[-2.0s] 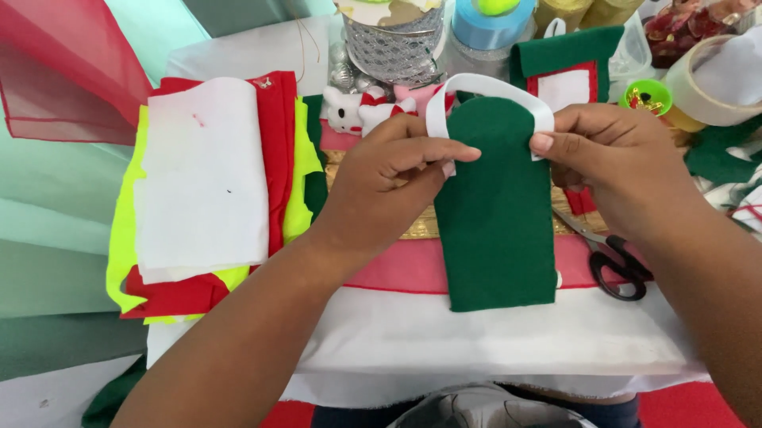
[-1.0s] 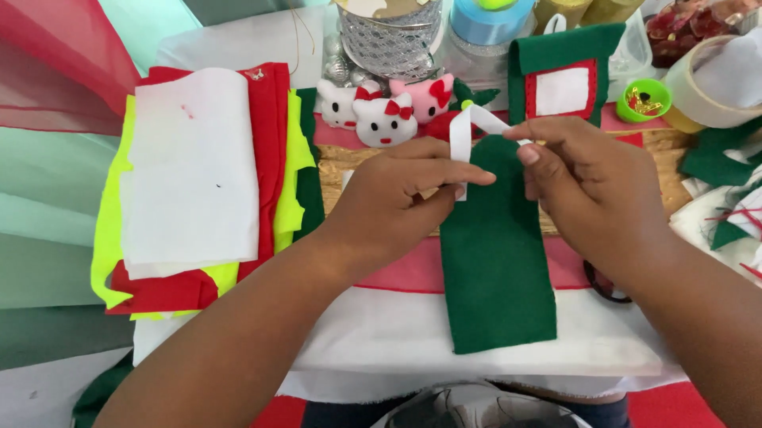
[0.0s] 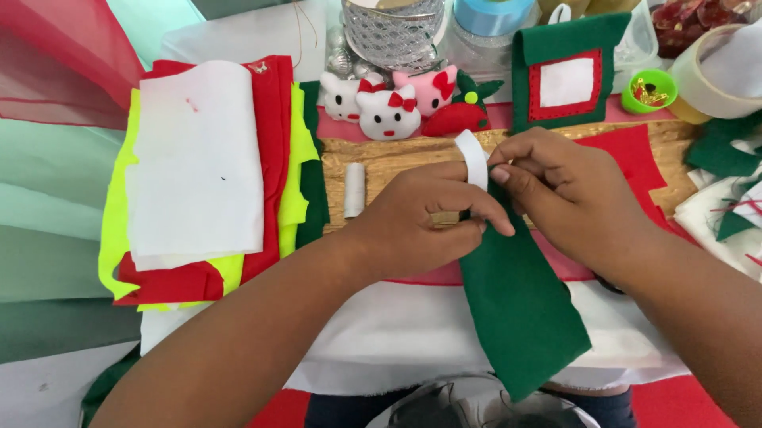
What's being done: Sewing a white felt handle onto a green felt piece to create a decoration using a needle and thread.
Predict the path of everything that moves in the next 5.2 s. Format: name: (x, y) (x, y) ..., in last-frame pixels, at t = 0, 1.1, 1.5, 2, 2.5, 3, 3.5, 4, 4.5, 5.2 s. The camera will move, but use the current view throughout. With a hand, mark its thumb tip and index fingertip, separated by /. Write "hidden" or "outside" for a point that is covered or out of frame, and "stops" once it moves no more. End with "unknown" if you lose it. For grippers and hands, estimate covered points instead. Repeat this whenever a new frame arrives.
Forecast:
green felt piece with rounded top: (517, 285) (489, 242) (480, 202) (489, 193) (491, 182) (507, 199) (518, 203) (497, 200) (488, 217) (491, 215)
white felt handle strip: (469, 143) (470, 110) (465, 78) (440, 85) (457, 66) (450, 94) (439, 119) (434, 142) (438, 152) (446, 158)
sewing needle: hidden hidden hidden (545, 125) (559, 124) (563, 109) (568, 100) (530, 136) (470, 178) (474, 183)
left hand: (478, 224)/(508, 228) (450, 189)/(479, 184) (435, 158)/(460, 146) (431, 155)/(455, 135) (432, 140)/(447, 110) (451, 164)/(467, 124) (439, 164)/(461, 152) (443, 153)/(446, 140) (447, 164)/(454, 150) (454, 167)/(461, 156)
right hand: (502, 174)/(494, 168) (602, 78)/(575, 108) (515, 159)/(494, 177) (523, 139)/(506, 150) (523, 144)/(501, 146) (538, 129)/(517, 127) (546, 122)/(525, 124) (550, 127)/(528, 125) (497, 188)/(486, 180) (496, 192)/(491, 185)

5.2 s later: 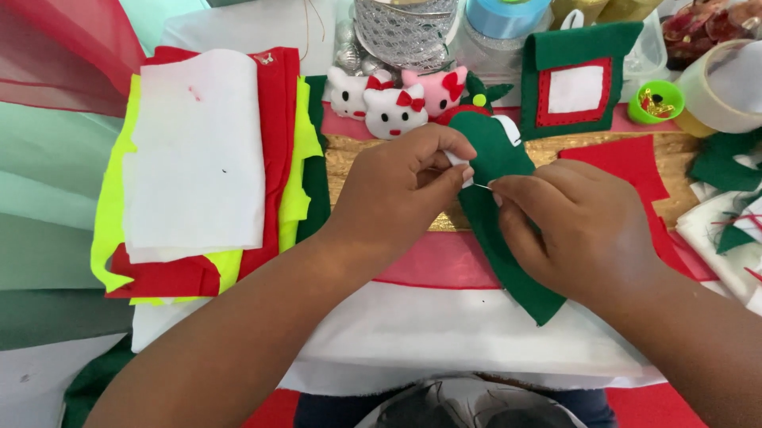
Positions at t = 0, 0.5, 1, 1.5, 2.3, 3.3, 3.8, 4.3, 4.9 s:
green felt piece with rounded top: (500, 220) (496, 213) (492, 216) (491, 218) (492, 226) (524, 238) (525, 241) (529, 248) (533, 257)
white felt handle strip: (457, 160) (459, 163) (443, 137) (440, 137) (442, 139) (439, 137) (437, 132) (435, 127) (437, 133)
left hand: (466, 169)/(472, 159) (467, 178)/(477, 160) (463, 184)/(476, 168) (459, 183)/(473, 171) (461, 189)/(479, 180) (465, 188)/(487, 180) (469, 187)/(488, 179) (472, 188)/(491, 177) (475, 191)/(491, 180)
right hand: (506, 197)/(501, 190) (504, 195)/(501, 189) (496, 204)/(498, 203) (496, 208)/(495, 203) (492, 212)/(498, 213) (521, 180)/(491, 180) (517, 178)/(487, 180) (504, 185)/(487, 189) (510, 194)/(490, 193)

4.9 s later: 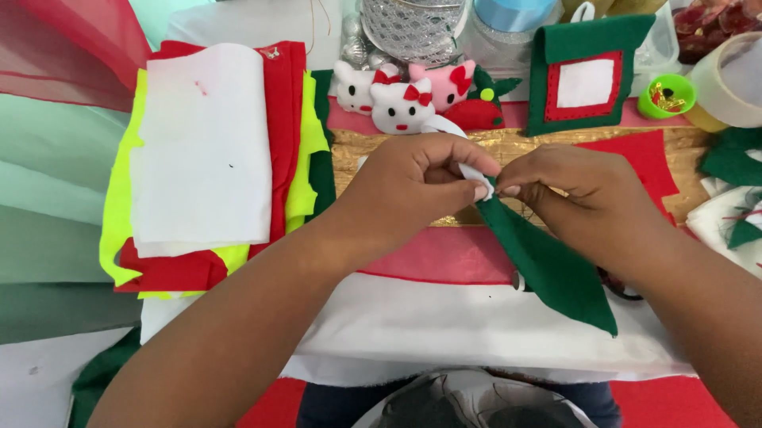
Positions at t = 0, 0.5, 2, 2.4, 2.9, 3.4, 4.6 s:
green felt piece with rounded top: (542, 252) (546, 269) (535, 254) (524, 264) (540, 318) (545, 295) (537, 315)
white felt handle strip: (445, 127) (455, 132) (461, 134) (454, 138) (464, 150) (475, 134) (481, 201)
left hand: (483, 186)/(499, 175) (491, 194)/(501, 175) (492, 191)/(502, 174) (495, 195)/(509, 176) (502, 214)/(520, 210) (492, 211)/(522, 174) (494, 226)/(510, 205)
right hand: (517, 189)/(498, 188) (529, 183)/(509, 192) (491, 210)/(505, 194) (497, 211)/(502, 220) (487, 281)/(479, 264) (487, 233)/(505, 219) (484, 243)/(499, 236)

